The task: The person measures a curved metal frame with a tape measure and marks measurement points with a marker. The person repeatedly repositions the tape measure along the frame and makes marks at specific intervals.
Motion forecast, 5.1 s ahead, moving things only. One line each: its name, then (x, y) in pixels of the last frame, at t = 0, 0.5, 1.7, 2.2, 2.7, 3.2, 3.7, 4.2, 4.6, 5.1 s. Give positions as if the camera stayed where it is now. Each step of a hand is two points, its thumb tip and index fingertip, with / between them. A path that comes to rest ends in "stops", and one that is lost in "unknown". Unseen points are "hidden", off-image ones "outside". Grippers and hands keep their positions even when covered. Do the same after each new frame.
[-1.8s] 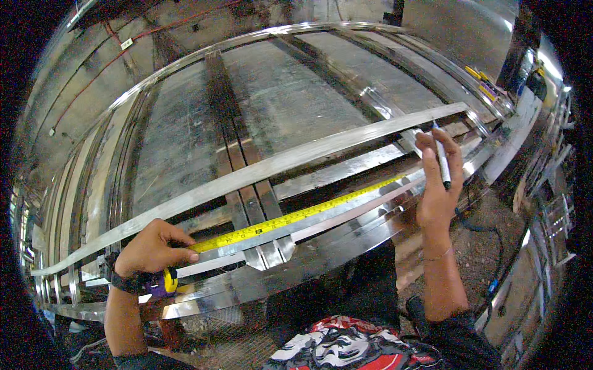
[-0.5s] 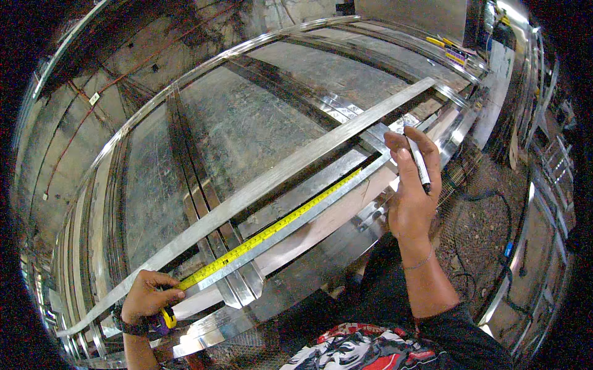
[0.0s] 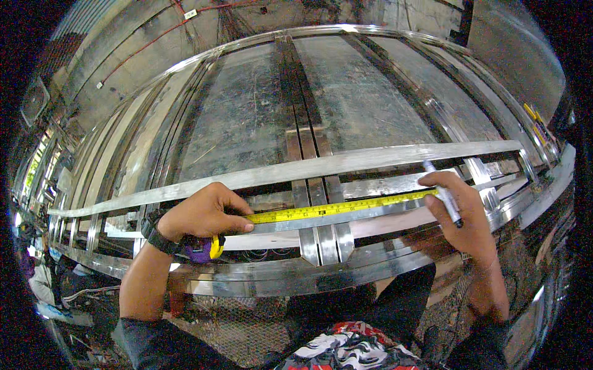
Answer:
yellow and purple tape measure: (320, 212) (317, 211) (317, 214) (317, 215) (317, 214) (305, 216) stops
white marker with black end: (445, 197) (394, 195) (387, 200) (388, 205) (387, 199) (360, 215) (356, 232) (355, 234) (357, 231) (359, 232)
thin flat metal strip: (329, 220) (321, 220) (321, 224) (320, 224) (319, 223) (309, 225) stops
right hand: (426, 201)/(424, 182) (364, 204)/(354, 179) (373, 205)/(366, 191) (382, 210)/(369, 192) (374, 204)/(369, 188) (338, 221)/(336, 208) (333, 240)/(336, 227) (332, 242)/(335, 229) (333, 239)/(338, 227) (334, 237)/(339, 226)

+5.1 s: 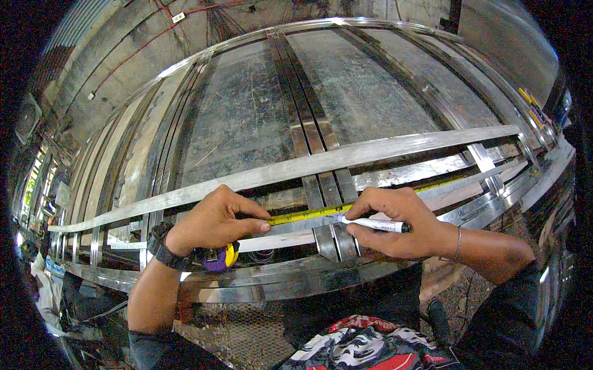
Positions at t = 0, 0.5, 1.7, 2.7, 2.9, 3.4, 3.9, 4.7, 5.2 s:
yellow and purple tape measure: (322, 213) (323, 208) (235, 148) (332, 194) (327, 195) (327, 205) (326, 204) (299, 194) (310, 219)
white marker with black end: (376, 225) (397, 202) (422, 180) (417, 173) (415, 175) (405, 186) (408, 181) (423, 167) (435, 159)
thin flat metal strip: (321, 222) (327, 219) (338, 203) (356, 205) (356, 205) (351, 209) (350, 208) (339, 201) (339, 201)
left hand: (265, 229)/(266, 223) (265, 227)/(263, 223) (223, 176)/(229, 189) (262, 208)/(247, 218) (263, 210)/(250, 217) (260, 224)/(243, 226) (263, 228)/(245, 229) (227, 232)/(225, 195) (238, 290)/(235, 235)
right hand: (352, 232)/(355, 220) (363, 210)/(357, 188) (406, 199)/(404, 181) (402, 187)/(401, 169) (399, 191)/(398, 173) (408, 193)/(391, 178) (400, 195)/(396, 180) (405, 178)/(411, 164) (418, 175)/(424, 161)

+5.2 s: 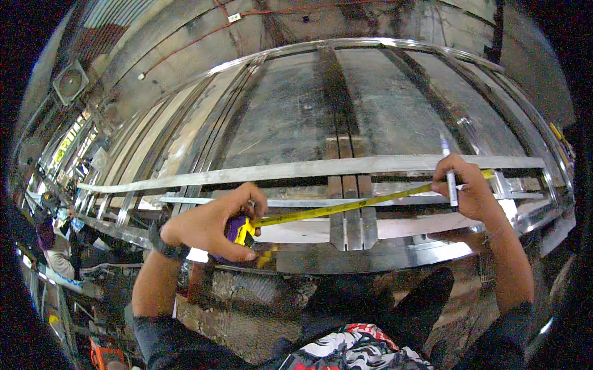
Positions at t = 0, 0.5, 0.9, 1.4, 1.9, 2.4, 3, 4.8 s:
yellow and purple tape measure: (329, 210) (352, 208) (352, 185) (349, 194) (342, 191) (346, 193) (351, 194) (370, 205)
white marker with black end: (450, 178) (438, 185) (423, 177) (430, 182) (419, 184) (413, 189) (421, 188) (449, 208)
left hand: (254, 257)/(263, 211) (260, 251)/(254, 228) (285, 197)/(284, 180) (290, 236)/(302, 186) (270, 206)/(286, 184) (281, 203)/(291, 181) (283, 219)/(290, 177) (315, 222)/(337, 198)
right hand: (433, 191)/(439, 178) (423, 195)/(427, 183) (410, 184)/(414, 172) (414, 191)/(419, 177) (405, 193)/(408, 178) (410, 199)/(401, 182) (410, 197)/(412, 181) (446, 218)/(446, 199)

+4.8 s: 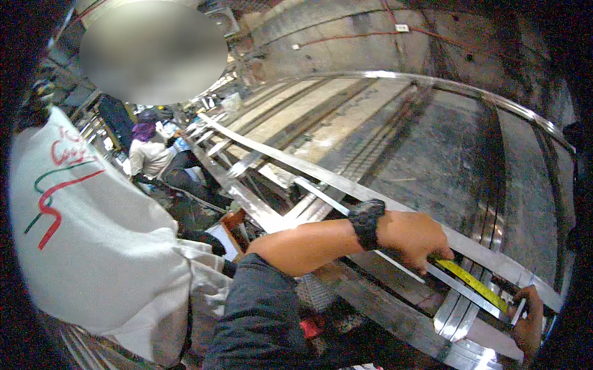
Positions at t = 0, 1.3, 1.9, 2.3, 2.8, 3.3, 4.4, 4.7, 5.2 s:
yellow and purple tape measure: (468, 279) (464, 264) (465, 275) stops
white marker with black end: (518, 313) (516, 286) (510, 292) (508, 294) (509, 291) stops
left hand: (421, 274)/(448, 260) (406, 260)/(440, 238) (398, 263)/(431, 243) (394, 272)/(435, 260) (390, 266)/(432, 265) (391, 258)/(427, 264) (385, 260)/(427, 263) (390, 258)/(429, 264) (391, 257)/(429, 264)
right hand: (510, 321)/(521, 303) (510, 295)/(511, 275) (504, 300)/(505, 284) (506, 304)/(504, 286) (508, 304)/(503, 282) (507, 302)/(503, 282) (510, 303)/(506, 280) stops

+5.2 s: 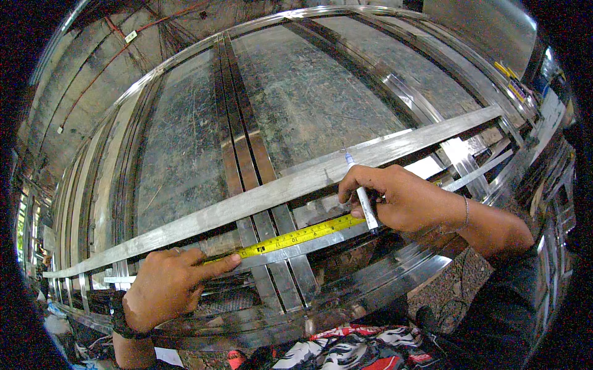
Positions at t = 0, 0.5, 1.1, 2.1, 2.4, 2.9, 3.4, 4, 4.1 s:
white marker with black end: (363, 197) (365, 199) (365, 200) (367, 197) (374, 190) (368, 197) (372, 203) (376, 210) (376, 213)
right hand: (372, 206)/(342, 196) (376, 208)/(345, 197) (376, 212)/(346, 198) (369, 210)/(343, 195) (350, 207)/(336, 188) (348, 214)/(330, 198) (346, 228)/(326, 214) (348, 238)/(336, 228) (348, 240)/(336, 230)

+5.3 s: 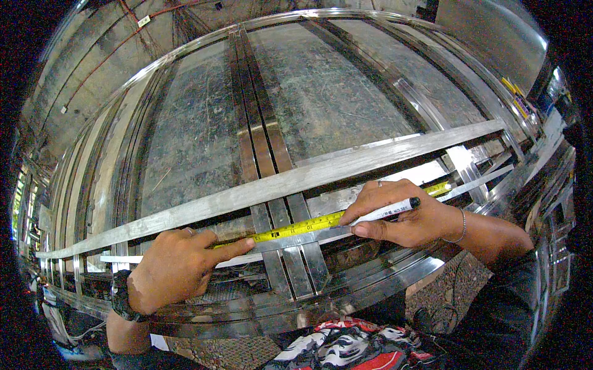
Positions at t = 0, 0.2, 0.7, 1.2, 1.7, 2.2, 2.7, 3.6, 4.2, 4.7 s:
white marker with black end: (382, 213) (382, 213) (393, 185) (399, 162) (413, 165) (383, 203) stops
right hand: (356, 235)/(345, 225) (356, 235)/(344, 225) (364, 201)/(346, 191) (373, 172)/(358, 163) (380, 176)/(368, 167) (362, 215)/(349, 199) (364, 210)/(351, 200) (365, 211)/(353, 199) stops

